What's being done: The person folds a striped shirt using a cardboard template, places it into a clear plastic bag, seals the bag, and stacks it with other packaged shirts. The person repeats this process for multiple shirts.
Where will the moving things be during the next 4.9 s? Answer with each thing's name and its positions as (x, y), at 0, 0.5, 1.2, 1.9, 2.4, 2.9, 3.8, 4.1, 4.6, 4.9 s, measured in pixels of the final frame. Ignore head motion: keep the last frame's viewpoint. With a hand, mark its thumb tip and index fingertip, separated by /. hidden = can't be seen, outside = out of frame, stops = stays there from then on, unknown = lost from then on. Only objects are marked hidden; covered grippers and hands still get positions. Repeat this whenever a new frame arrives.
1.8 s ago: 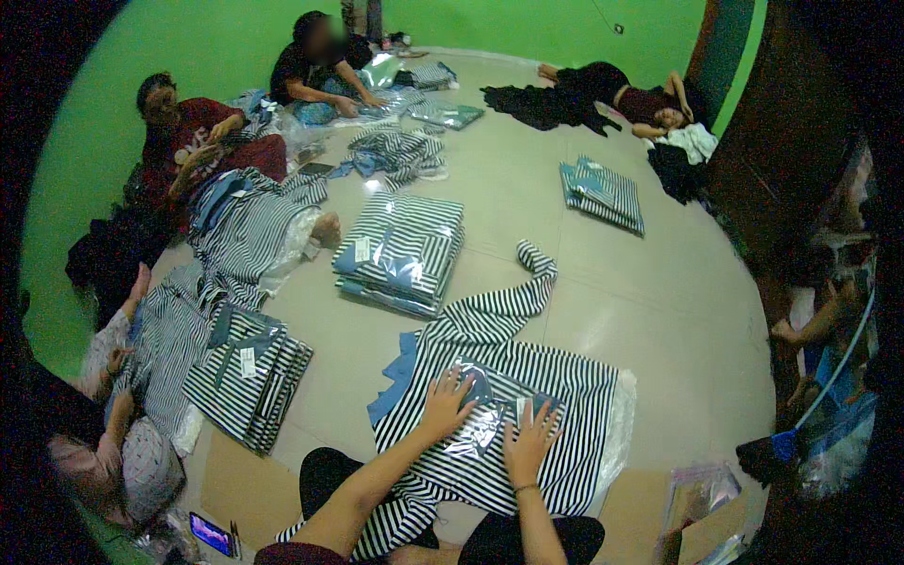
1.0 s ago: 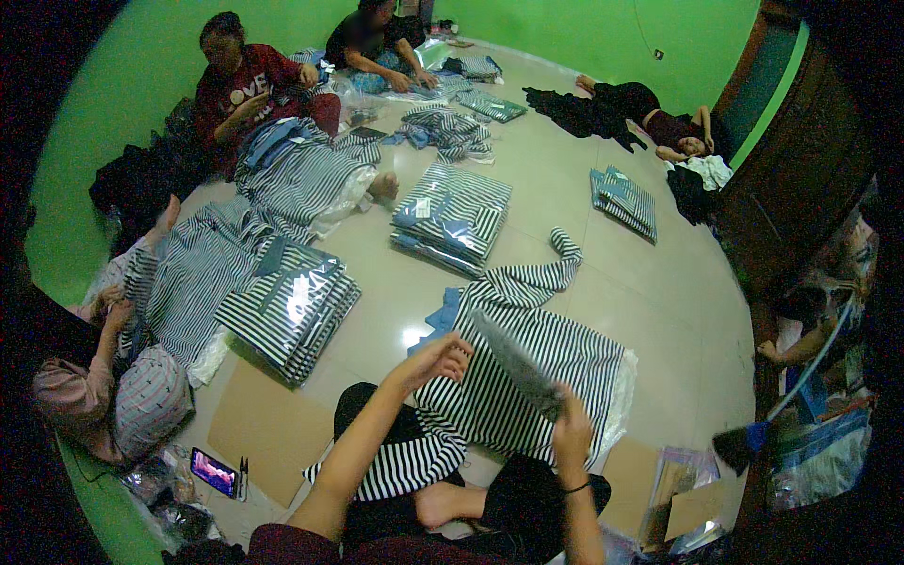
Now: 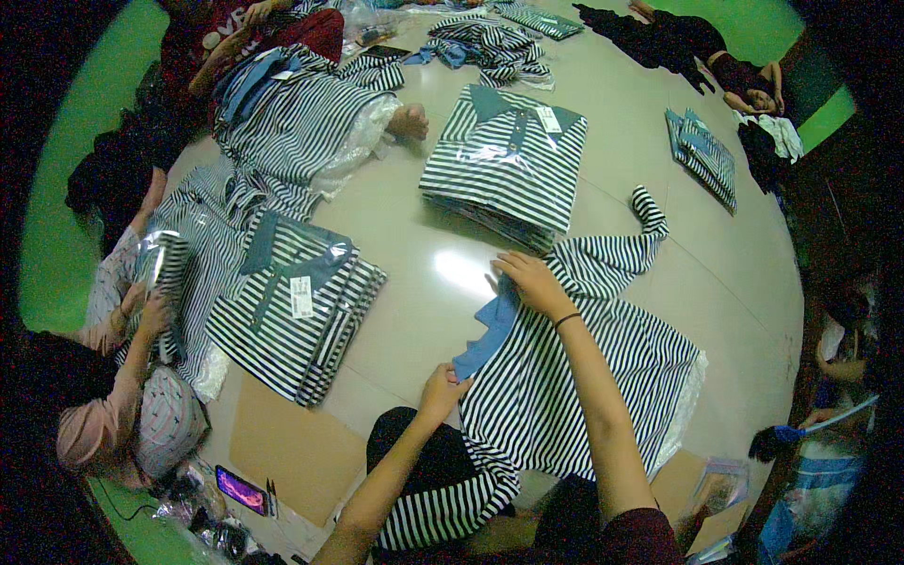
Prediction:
striped shirt with blue collar and lace hem: (572, 381) (586, 385) (548, 373) (556, 376) (576, 379) (578, 367) (577, 365) (579, 365) (582, 367) (596, 376)
brown cardboard sheet: (678, 487) (678, 487) (678, 487) (678, 487) (678, 487) (678, 487) (670, 495) (675, 492) (682, 497) (695, 507)
left hand: (465, 380)/(453, 372) (508, 405)/(498, 390) (463, 384)/(459, 363) (549, 258)/(544, 256) (578, 256)/(589, 244) (588, 363)/(600, 338) (595, 473)/(613, 470) (617, 471)/(624, 462) (633, 462)/(629, 458) (647, 473)/(640, 465)
right hand: (513, 278)/(500, 259) (582, 270)/(589, 257) (654, 407)/(669, 393) (668, 347)/(672, 333) (687, 348)/(701, 333) (644, 455)/(649, 460) (629, 483)/(643, 478) (641, 472)/(664, 471) (644, 476)/(643, 480) (663, 489)/(661, 488)

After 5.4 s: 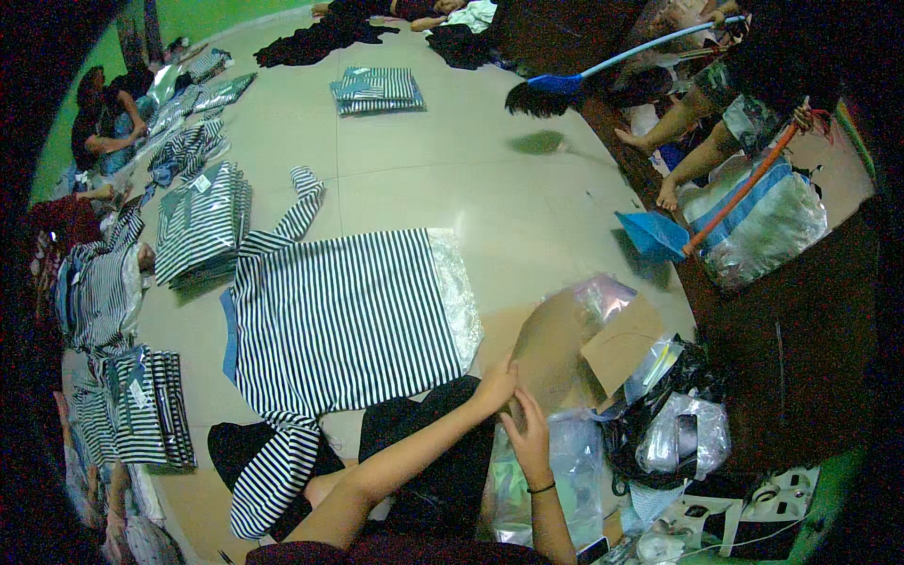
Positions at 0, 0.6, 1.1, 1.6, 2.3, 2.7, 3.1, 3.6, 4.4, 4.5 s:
striped shirt with blue collar and lace hem: (346, 318) (346, 318) (346, 318) (346, 318) (346, 318) (319, 331) (339, 322) (342, 330) (332, 337) (346, 338)
brown cardboard sheet: (554, 353) (341, 360) (285, 326) (279, 327) (289, 321) stops
left hand: (519, 359)/(520, 347) (284, 335)/(292, 328) (264, 363)/(260, 359) (262, 364)/(251, 352) (275, 377)/(273, 322) (280, 361)/(276, 323) (266, 369)/(267, 356) (263, 396)/(259, 373) (259, 401)/(254, 393) (260, 397)/(257, 389)
right hand: (512, 415)/(525, 393) (453, 357)/(460, 341) (343, 337)/(343, 313) (507, 365)/(510, 359) (311, 500)/(297, 489) (263, 287)/(260, 275) (413, 392)/(418, 371) (497, 316)/(500, 308) (436, 297)/(431, 293) (482, 333)/(482, 329)

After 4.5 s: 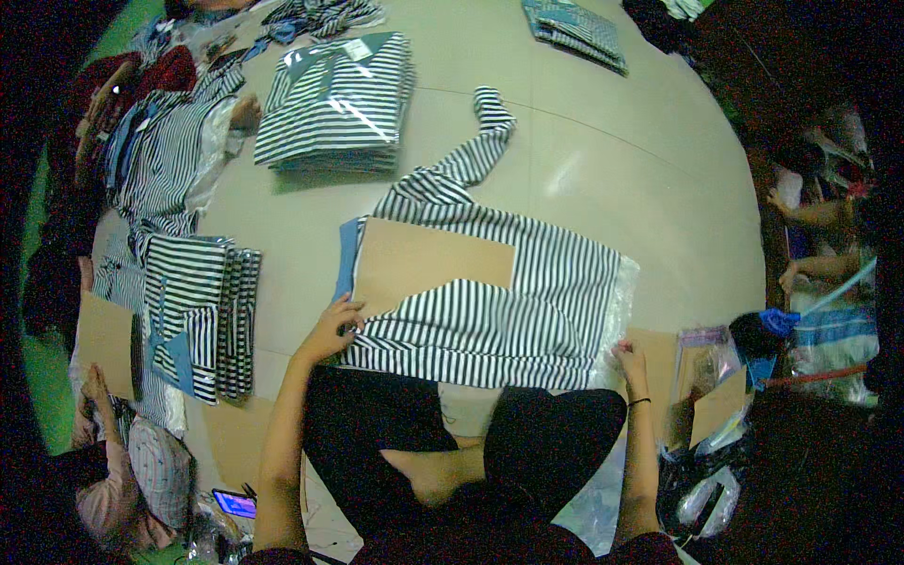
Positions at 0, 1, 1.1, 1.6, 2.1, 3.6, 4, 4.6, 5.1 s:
striped shirt with blue collar and lace hem: (487, 308) (478, 305) (478, 304) (479, 307) (478, 315) (481, 294) (482, 306) (484, 332) (487, 326)
left hand: (358, 338)/(358, 327) (434, 301)/(420, 260) (435, 306)/(420, 263) (402, 287)/(386, 256) (350, 280)/(361, 268) (412, 444)/(386, 430) (426, 459)/(418, 440) (427, 474)/(421, 466) (428, 465)/(424, 451)
right hand: (610, 352)/(611, 347) (464, 159)/(493, 164) (458, 150)/(477, 151) (519, 310)/(494, 299) (617, 321)/(614, 309) (478, 419)/(475, 404) (427, 468)/(431, 441) (462, 478)/(453, 459) (458, 476)/(455, 462)

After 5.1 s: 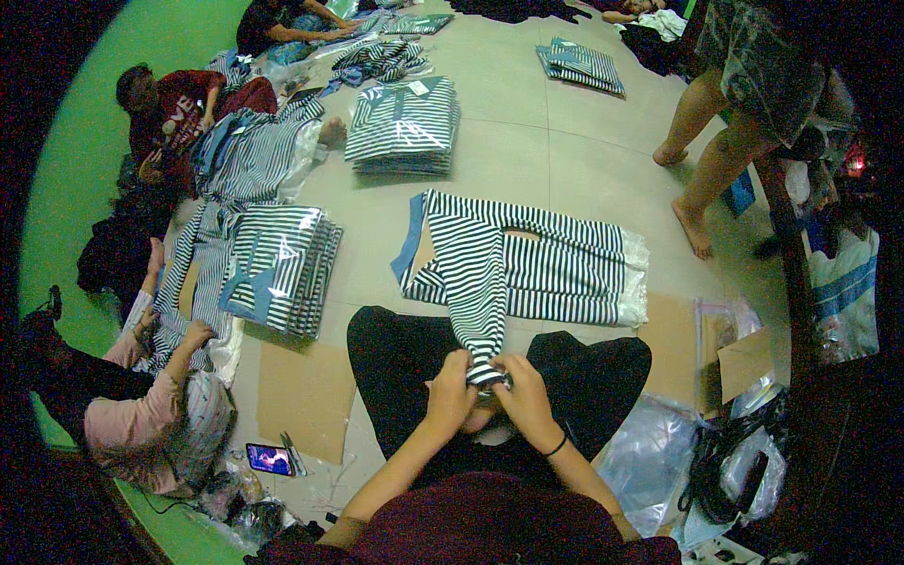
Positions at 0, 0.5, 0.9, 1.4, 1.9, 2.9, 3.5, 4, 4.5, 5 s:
striped shirt with blue collar and lace hem: (520, 261) (519, 264) (517, 264) (518, 266) (517, 286) (518, 291) (482, 262) (482, 265) (510, 253) (506, 264)
left hand: (471, 380)/(468, 361) (459, 412)/(462, 396) (473, 423)/(474, 413) (450, 249)/(450, 250) (458, 212)/(449, 208) (594, 350)/(599, 341) (486, 321)/(482, 310) (477, 309)/(476, 280) (461, 238)/(456, 245) (462, 249)/(453, 225)
right hand: (497, 382)/(495, 364) (508, 396)/(501, 375) (514, 420)/(505, 411) (484, 230)/(487, 228) (482, 206)/(483, 188) (628, 256)/(632, 255) (503, 198)/(512, 189) (493, 278)/(481, 255) (556, 264)/(567, 264) (565, 258)/(573, 233)

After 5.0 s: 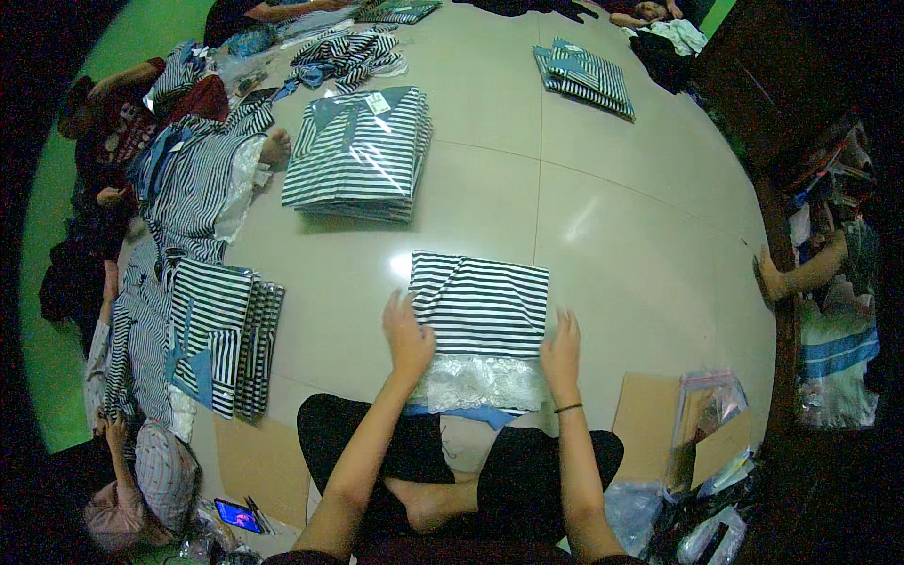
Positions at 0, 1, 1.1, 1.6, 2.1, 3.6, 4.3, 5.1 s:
striped shirt with blue collar and lace hem: (476, 332) (474, 331) (475, 331) (492, 341) (493, 368) (496, 456) (547, 463) (554, 458)
left hand: (423, 325)/(414, 296) (420, 358)/(415, 349) (420, 357)/(414, 348) (505, 394)/(501, 382) (478, 420)/(468, 395) (478, 547)/(505, 537) (511, 522)/(485, 455) (492, 500)/(486, 483)
right hand: (546, 340)/(560, 310) (524, 361)/(535, 363) (526, 360)/(527, 364) (516, 379)/(501, 373) (505, 395)/(493, 386) (504, 504)/(508, 464) (539, 484)/(528, 453) (558, 488)/(544, 466)

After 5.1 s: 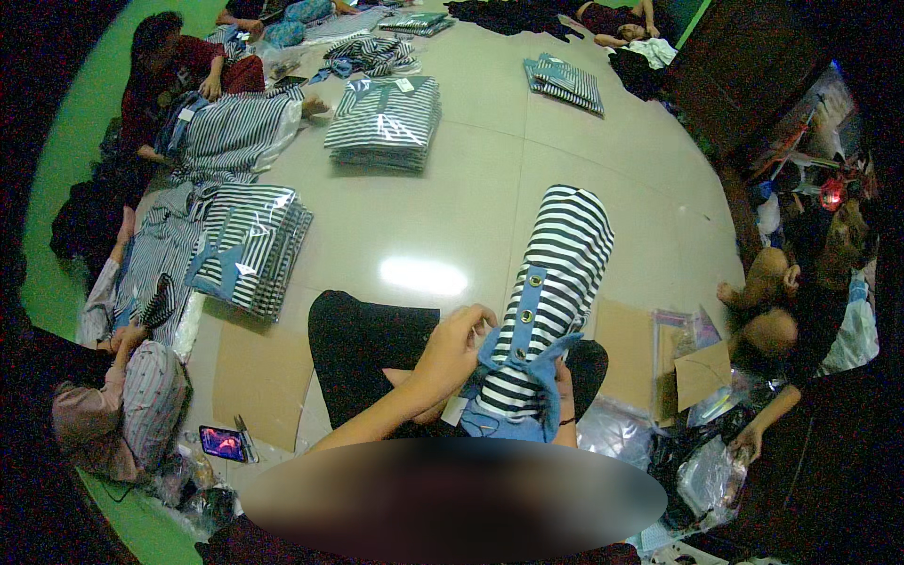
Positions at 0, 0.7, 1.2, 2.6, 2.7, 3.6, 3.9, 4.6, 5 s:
striped shirt with blue collar and lace hem: (544, 311) (537, 306) (547, 311) (590, 343) (604, 348) (723, 454) (718, 456) stops
clear plastic bag: (616, 435) (616, 435) (616, 435) (616, 435) (616, 435) (591, 473) (593, 468) (596, 465) (607, 459)
left hand: (494, 334)/(488, 317) (501, 338)/(506, 329) (531, 343)/(524, 310) (523, 358)/(537, 368) (535, 380)/(543, 383) (570, 438)/(574, 430) (588, 430)/(583, 415) (595, 445)/(593, 441) (617, 459)/(610, 453)
right hand: (551, 363)/(536, 346) (544, 344)/(528, 338) (555, 341)/(535, 335) (594, 378)/(584, 373) (611, 383)/(600, 376) (704, 494)/(693, 505) (698, 496)/(688, 506) (693, 500)/(686, 508) (690, 501)/(684, 507)

